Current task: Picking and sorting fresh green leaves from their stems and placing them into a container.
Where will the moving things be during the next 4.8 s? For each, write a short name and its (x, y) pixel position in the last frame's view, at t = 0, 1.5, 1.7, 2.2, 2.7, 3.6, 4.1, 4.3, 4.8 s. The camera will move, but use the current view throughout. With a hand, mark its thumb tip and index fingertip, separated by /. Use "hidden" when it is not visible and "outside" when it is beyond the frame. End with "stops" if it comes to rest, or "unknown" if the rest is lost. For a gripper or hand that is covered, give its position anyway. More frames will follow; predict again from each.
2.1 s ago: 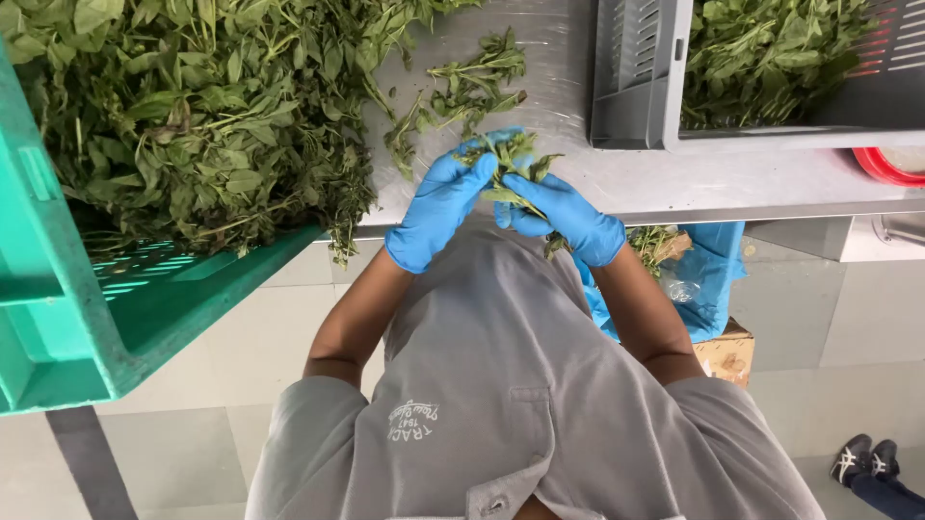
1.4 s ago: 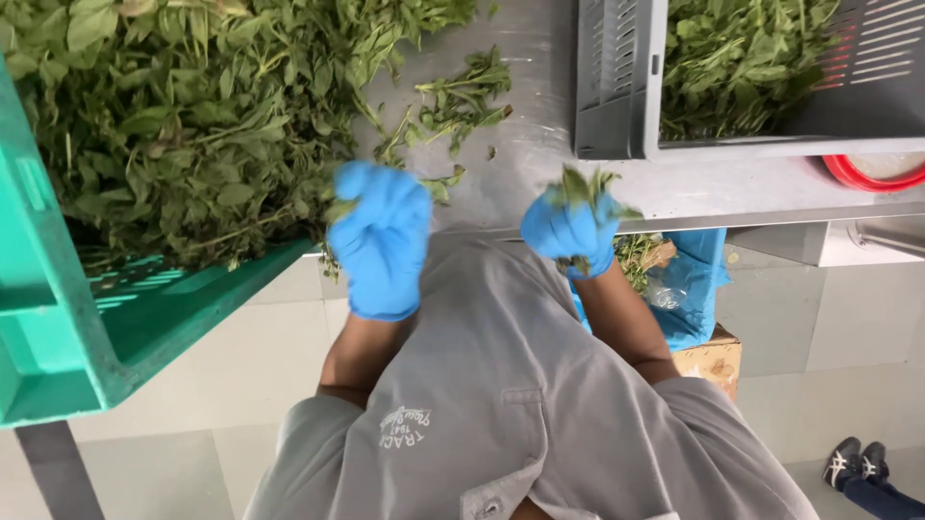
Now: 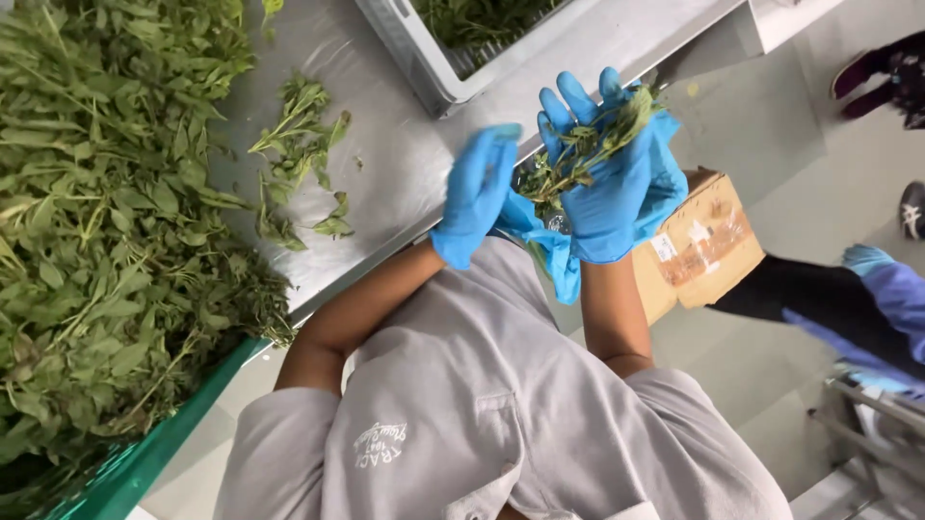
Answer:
wilted leafy green sprig: (604, 140) (614, 135) (542, 153) (429, 153) (425, 197) (436, 337) (654, 118) (657, 128) hidden
left hand: (528, 166)/(531, 137) (551, 157)/(550, 117) (529, 157)/(529, 126) (388, 170)/(379, 142) (404, 210)/(403, 200) (436, 329)/(427, 355) (273, 349)/(293, 374) (305, 247)/(317, 277) outside
right hand: (647, 119)/(607, 74) (681, 109)/(585, 115) (606, 108)/(568, 124) (467, 172)/(452, 176) (443, 208)/(426, 192) (455, 337)/(457, 332) (642, 154)/(665, 151) (649, 137)/(663, 129) (620, 134)/(678, 59)

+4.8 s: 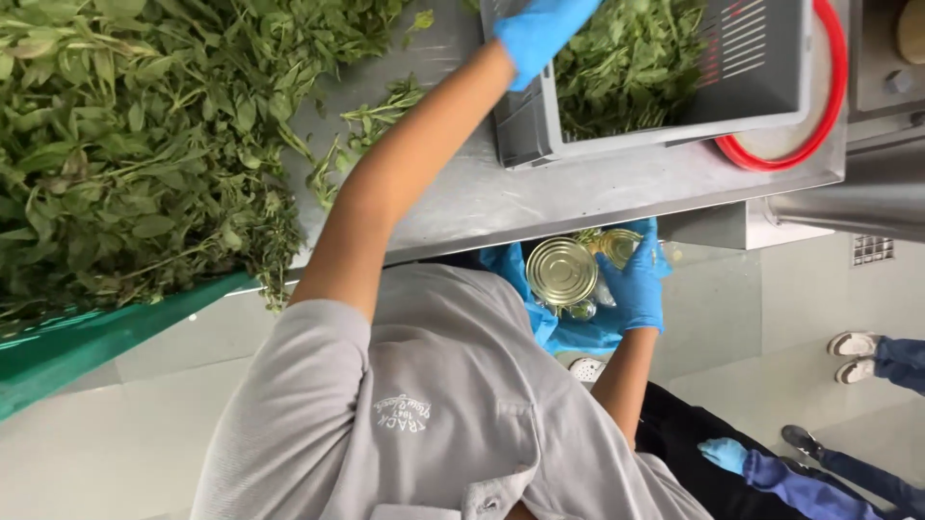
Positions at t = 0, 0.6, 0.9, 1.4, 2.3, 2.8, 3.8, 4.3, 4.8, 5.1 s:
long leafy green sprig: hidden hidden hidden hidden (336, 109) (368, 156) (374, 182) (375, 195) (383, 153) (403, 146)
left hand: (550, 24)/outside (217, 190)/(194, 165) (170, 220)/(155, 174) (278, 203)/(278, 180) (312, 208)/(304, 197) (374, 186)/(364, 196) (343, 199)/(328, 161) (346, 206)/(338, 192) (387, 209)/(380, 199) (392, 227)/(380, 214)
right hand: (595, 258)/(655, 220) (353, 309)/(349, 251) (344, 381)/(317, 386) (323, 321)/(308, 314) (391, 116)/(394, 109) (392, 198)/(384, 184) (408, 207)/(391, 200) (403, 196)/(400, 202) (405, 185)/(397, 201) (418, 186)/(404, 195)

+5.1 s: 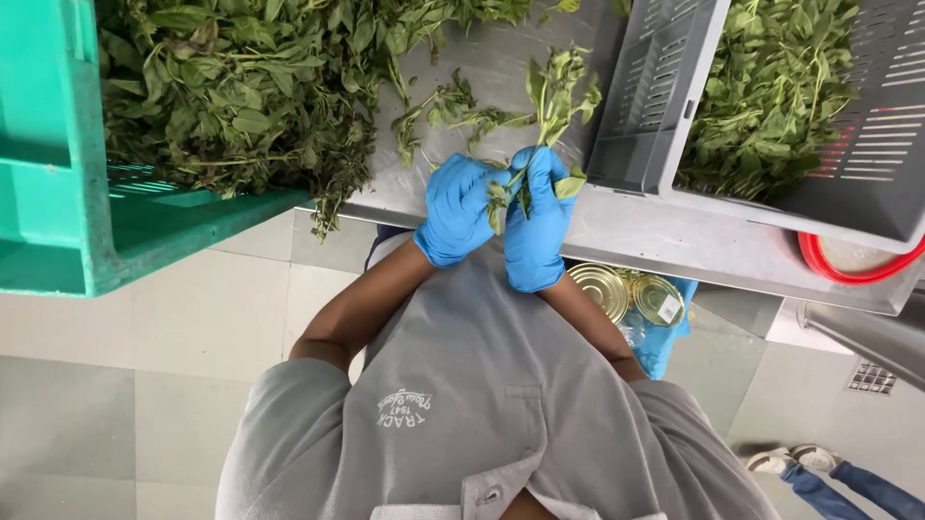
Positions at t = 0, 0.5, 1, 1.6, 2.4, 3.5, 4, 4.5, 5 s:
long leafy green sprig: (549, 116) (551, 104) (549, 106) (572, 97) (560, 100) (579, 129) (621, 285) (614, 270) (614, 270)
small heap of stem and leaf scraps: (448, 110) (448, 110) (448, 110) (448, 110) (448, 110) (448, 110) (448, 110) (448, 110) (424, 135)
small plucked green leaves: hidden hidden hidden (490, 190) (508, 178) (406, 160) (363, 144) (358, 155) (342, 186)
left hand: (502, 190)/(504, 174) (524, 201)/(542, 179) (511, 200)/(532, 185) (504, 206)/(506, 208) (507, 183)/(511, 155) (414, 161)/(416, 152) (356, 136)/(364, 133) (348, 146)/(355, 140) (334, 178)/(338, 172)
right hand: (545, 159)/(526, 163) (556, 139)/(530, 134) (549, 149)/(521, 149) (564, 139)/(543, 141) (545, 149)/(524, 134) (578, 170)/(572, 167) (617, 307)/(615, 310) (495, 145)/(544, 104) (398, 155)/(400, 109)

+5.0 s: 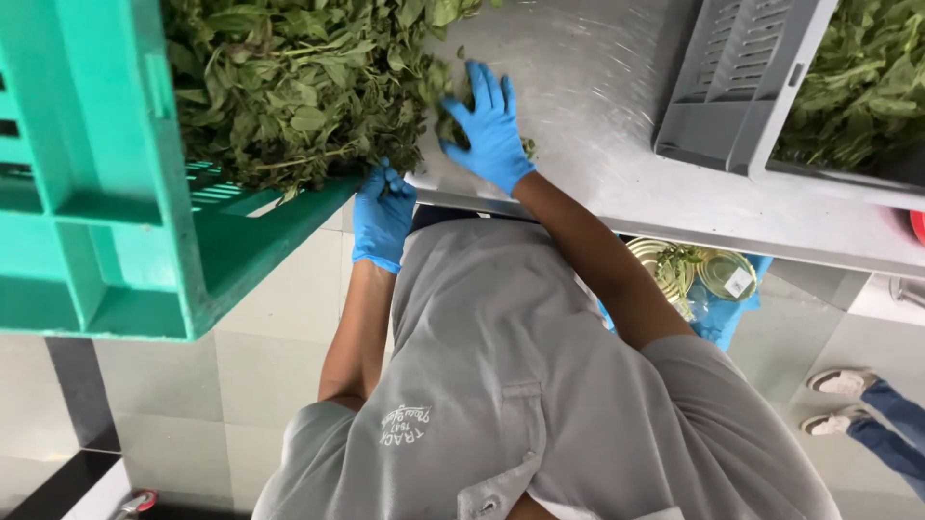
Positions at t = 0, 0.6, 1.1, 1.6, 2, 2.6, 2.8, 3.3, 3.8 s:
small heap of stem and leaf scraps: (470, 130) (628, 206) (694, 278) stops
small plucked green leaves: (387, 176) (412, 140) (438, 139) (440, 147) (428, 155) (432, 150) (443, 149) (415, 144) (447, 153)
left hand: (380, 168)/(383, 161) (409, 131)/(415, 128) (438, 132)/(446, 126) (438, 141)/(446, 138) (426, 149)/(434, 146) (433, 147)/(440, 143) (441, 141)/(449, 141) (413, 141)/(420, 137) (442, 151)/(451, 145)
right hand: (444, 143)/(446, 92) (590, 223)/(612, 194) (680, 285)/(703, 284) (597, 210)/(637, 191) (655, 218)/(694, 208) (599, 294)/(625, 269) (605, 310)/(623, 285) (563, 252)/(570, 238) (565, 253)/(562, 231)

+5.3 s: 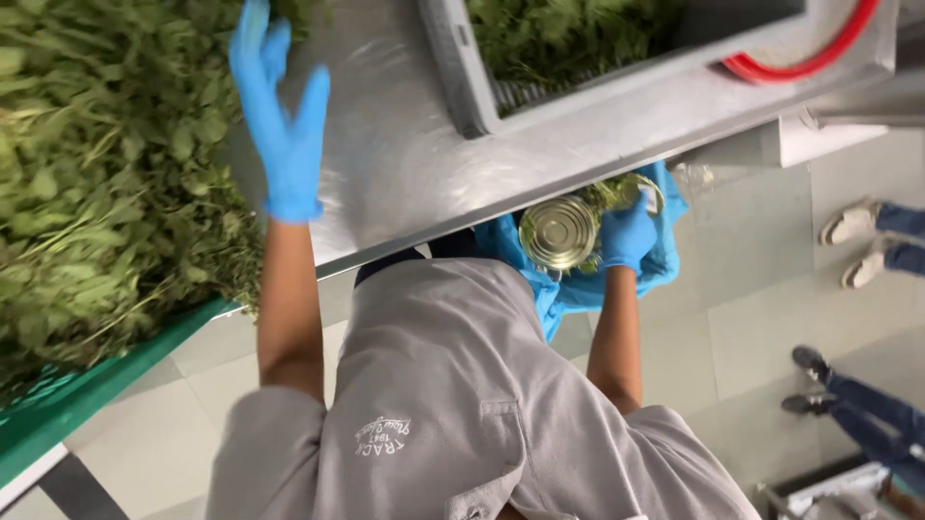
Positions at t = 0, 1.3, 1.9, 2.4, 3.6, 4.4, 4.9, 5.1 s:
bunch of fresh leafy greens: hidden outside outside outside (306, 7) outside stops
branching leafy green stem: hidden hidden hidden hidden hidden (345, 47) (334, 13) outside
left hand: (327, 79)/(261, 26) (286, 66)/(268, 47) outside outside (367, 87)/(366, 67) (311, 79)/(291, 59) (297, 38)/(259, 14) (300, 8)/(294, 0)
right hand: (606, 202)/(634, 203) outside outside outside (375, 30)/(376, 10) (373, 52)/(364, 21) (367, 25)/(373, 9) (366, 22)/(368, 9)

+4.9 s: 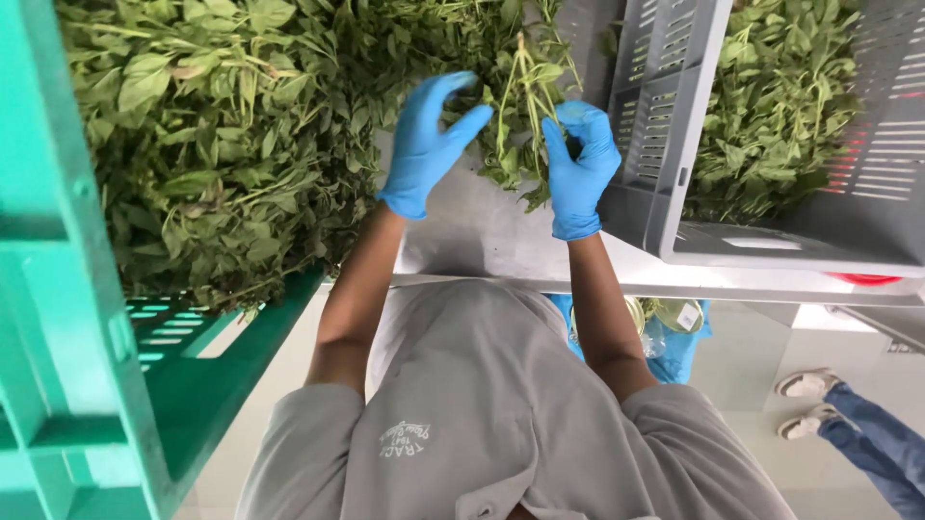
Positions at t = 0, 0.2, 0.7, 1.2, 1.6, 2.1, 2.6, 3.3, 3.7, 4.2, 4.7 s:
branching leafy green stem: (523, 104) (539, 87) (542, 110) (530, 138) (530, 140) (523, 167) (511, 228) (531, 231) (531, 239) (519, 285) (585, 271)
left hand: (482, 110)/(462, 78) (507, 95)/(503, 86) (498, 123)/(502, 125) (496, 112)/(488, 113) (499, 143)/(504, 118) (465, 135)/(476, 116) (530, 190)/(526, 208) (470, 146)/(502, 148) (480, 174)/(487, 145) (503, 262)/(503, 268) (474, 223)/(467, 206)
right hand: (546, 126)/(562, 119) (553, 128)/(565, 124) (521, 125)/(535, 111) (502, 173)/(550, 104) (558, 140)/(557, 119) (551, 170)/(544, 157) (546, 175)/(538, 174) (507, 175)/(501, 171) (544, 170)/(536, 158) (550, 221)/(549, 235) (661, 198)/(652, 191)

